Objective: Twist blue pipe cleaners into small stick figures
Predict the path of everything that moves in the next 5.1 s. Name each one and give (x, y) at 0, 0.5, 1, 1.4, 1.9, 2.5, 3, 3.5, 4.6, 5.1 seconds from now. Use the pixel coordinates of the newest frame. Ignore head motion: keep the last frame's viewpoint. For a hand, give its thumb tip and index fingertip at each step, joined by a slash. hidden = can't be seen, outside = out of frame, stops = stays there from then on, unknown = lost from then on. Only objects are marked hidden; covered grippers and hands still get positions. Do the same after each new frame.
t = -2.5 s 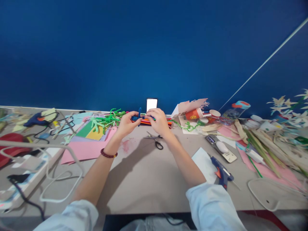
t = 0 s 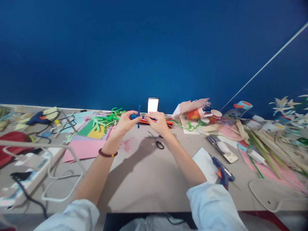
blue pipe cleaner stick figure: (142, 117) (146, 128) (145, 115) (144, 115) (144, 116) (143, 117) (144, 116) (142, 117) (144, 118) (145, 118)
left hand: (143, 118)/(140, 116) (145, 130)/(144, 126) (129, 104)/(135, 112) (140, 114)/(139, 114) (143, 116)/(141, 116) (145, 117)/(140, 121) (137, 109)/(141, 116) (140, 116)/(142, 115) (142, 117)/(143, 118) (143, 115)/(142, 116)
right hand: (145, 118)/(143, 118) (149, 129)/(146, 129) (147, 118)/(147, 118) (148, 116)/(145, 116) (147, 118)/(145, 116) (145, 118)/(141, 120) (145, 119)/(145, 118) (144, 119)/(145, 118) (145, 116)/(143, 121) (144, 117)/(145, 118)

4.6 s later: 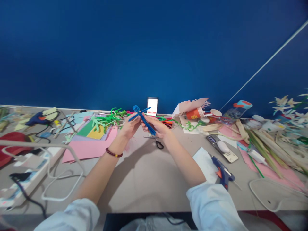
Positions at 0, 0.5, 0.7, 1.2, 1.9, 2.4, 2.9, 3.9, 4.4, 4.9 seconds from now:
left hand: (141, 117)/(142, 117) (142, 114)/(142, 116) (143, 114)/(141, 114) (145, 116)/(143, 115) (141, 112)/(143, 114) (141, 113)/(141, 114) (140, 114)/(139, 112) (141, 113)/(140, 112) (144, 115)/(143, 115) (144, 114)/(142, 116)

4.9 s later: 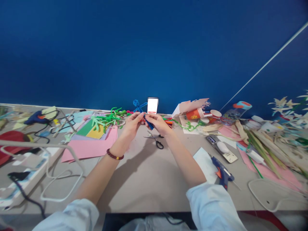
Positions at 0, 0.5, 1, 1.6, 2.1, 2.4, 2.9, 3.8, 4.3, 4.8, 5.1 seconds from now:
blue pipe cleaner stick figure: (143, 114) (143, 113) (143, 113) (145, 114) (144, 115) (144, 116) (149, 125) (142, 138) stops
left hand: (144, 114)/(142, 116) (145, 114)/(141, 114) (144, 114)/(143, 113) (145, 116)/(143, 118) (145, 117)/(143, 117) (146, 118)/(144, 120) (149, 123)/(147, 125) unknown
right hand: (145, 116)/(146, 120) (145, 116)/(145, 122) (146, 115)/(146, 120) (146, 114)/(147, 121) (146, 116)/(147, 121) (146, 117)/(147, 122) (148, 123)/(148, 128) unknown

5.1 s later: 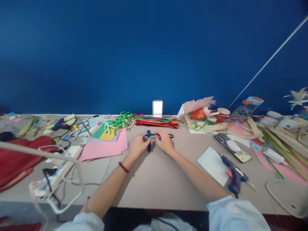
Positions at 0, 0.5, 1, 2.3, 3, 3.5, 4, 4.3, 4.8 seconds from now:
blue pipe cleaner stick figure: (149, 139) (147, 133) (151, 134) (147, 132) (146, 134) stops
left hand: (150, 138)/(146, 139) (145, 137)/(145, 137) (149, 138)/(151, 134) (147, 135)/(146, 131) (149, 137)/(145, 133) stops
right hand: (157, 135)/(154, 134) (155, 137)/(153, 138) (155, 133)/(155, 133) (153, 139)/(150, 139) (152, 138)/(151, 139) (151, 141)/(151, 141) (151, 138)/(152, 138) (153, 137)/(153, 138) (154, 138)/(151, 138)

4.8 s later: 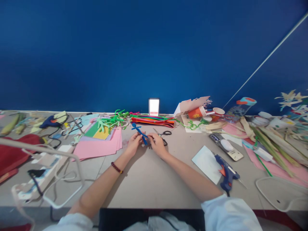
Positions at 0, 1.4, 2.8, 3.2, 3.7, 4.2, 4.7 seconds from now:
blue pipe cleaner stick figure: (142, 134) (144, 137) (146, 134) (148, 134) (148, 134) (148, 134) (145, 134)
left hand: (143, 135)/(143, 133) (146, 138)/(144, 138) (148, 139)/(148, 138) (145, 139)/(146, 137) (145, 139)/(146, 140) (145, 140)/(147, 139) (145, 136)/(144, 136)

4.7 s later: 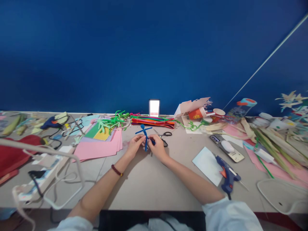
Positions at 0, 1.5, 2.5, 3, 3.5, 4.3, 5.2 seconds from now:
blue pipe cleaner stick figure: (146, 135) (142, 135) (146, 141) (147, 141) (146, 140) (148, 145) (148, 141)
left hand: (146, 137)/(145, 137) (142, 134)/(141, 135) (147, 139)/(147, 140) (148, 140)/(148, 143) (147, 138)/(147, 141) (149, 144)/(147, 148) (149, 143)/(148, 142)

